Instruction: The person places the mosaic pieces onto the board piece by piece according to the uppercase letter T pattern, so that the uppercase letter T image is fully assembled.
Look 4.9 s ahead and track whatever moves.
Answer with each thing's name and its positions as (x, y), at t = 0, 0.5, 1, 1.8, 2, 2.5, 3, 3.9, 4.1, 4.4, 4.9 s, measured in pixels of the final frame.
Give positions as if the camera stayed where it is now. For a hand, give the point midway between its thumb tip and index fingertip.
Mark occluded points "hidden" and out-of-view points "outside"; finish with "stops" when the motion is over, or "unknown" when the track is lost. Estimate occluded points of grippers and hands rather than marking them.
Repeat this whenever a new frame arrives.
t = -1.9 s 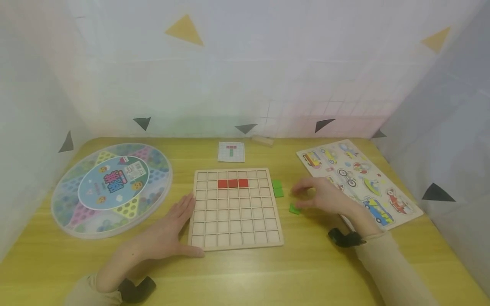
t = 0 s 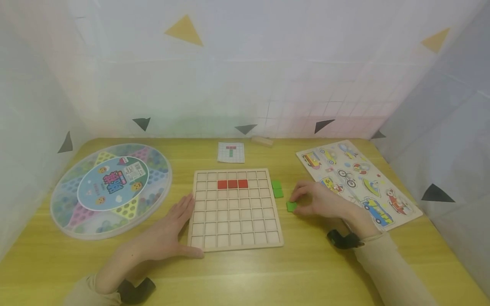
green square mosaic tile: (292, 207) (292, 207) (290, 206) (262, 187) (250, 186) (227, 186) (227, 190) (232, 192) stops
right hand: (296, 209) (296, 209) (294, 206) (269, 190) (257, 187) (234, 188) (232, 192) (237, 193) stops

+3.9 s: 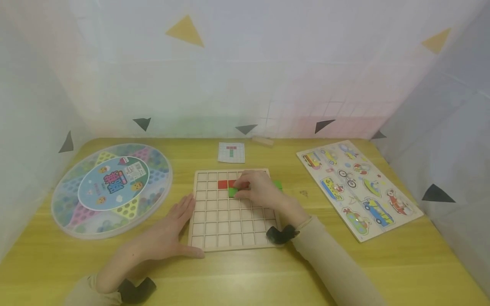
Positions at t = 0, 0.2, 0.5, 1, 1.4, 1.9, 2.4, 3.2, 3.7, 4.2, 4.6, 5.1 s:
right hand: (238, 193) (238, 193) (238, 193) (238, 193) (238, 194) (238, 194) (245, 184) (276, 173) (285, 184) (285, 190) stops

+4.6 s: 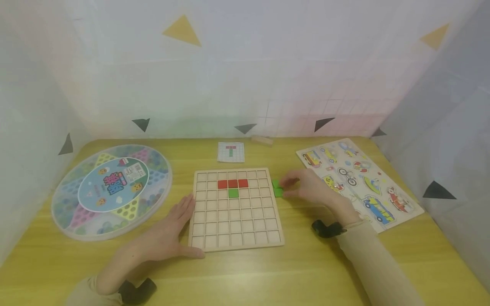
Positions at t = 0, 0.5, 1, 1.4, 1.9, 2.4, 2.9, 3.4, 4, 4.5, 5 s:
green square mosaic tile: (279, 192) (279, 194) (278, 194) (278, 194) (278, 194) (280, 192) (279, 188) (272, 188) (267, 191) (255, 190) (235, 190)
right hand: (285, 190) (285, 192) (284, 193) (284, 193) (284, 194) (286, 192) (286, 186) (281, 187) (275, 190) (263, 190) (243, 190)

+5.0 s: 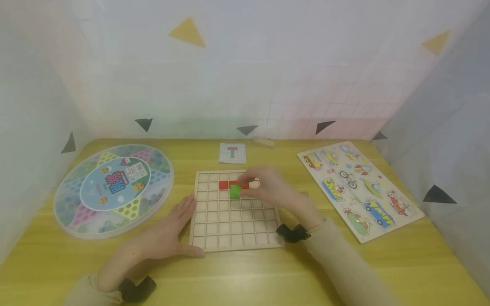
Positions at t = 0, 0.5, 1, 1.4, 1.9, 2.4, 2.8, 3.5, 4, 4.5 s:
green square mosaic tile: (236, 190) (232, 195) (234, 199) (234, 202) stops
right hand: (244, 191) (239, 196) (239, 199) (241, 202) (241, 204) (241, 204) (241, 204) (242, 204) (246, 194) (273, 175)

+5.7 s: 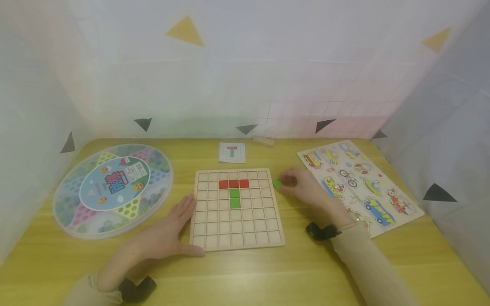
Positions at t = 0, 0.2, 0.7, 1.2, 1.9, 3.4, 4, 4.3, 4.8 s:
green square mosaic tile: (278, 184) (278, 184) (279, 185) (278, 185) (278, 182) (244, 186) (235, 192) (237, 198) (236, 208)
right hand: (283, 183) (282, 184) (283, 186) (283, 186) (284, 183) (251, 189) (243, 193) (244, 199) (244, 211)

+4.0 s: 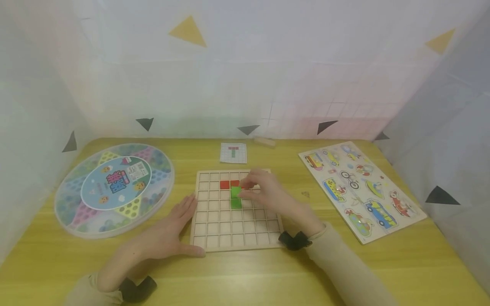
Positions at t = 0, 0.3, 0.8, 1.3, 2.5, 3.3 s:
green square mosaic tile: (236, 192) (238, 198) (237, 209) (236, 215) (236, 214) hidden
right hand: (244, 193) (245, 199) (245, 211) (244, 215) (244, 216) unknown

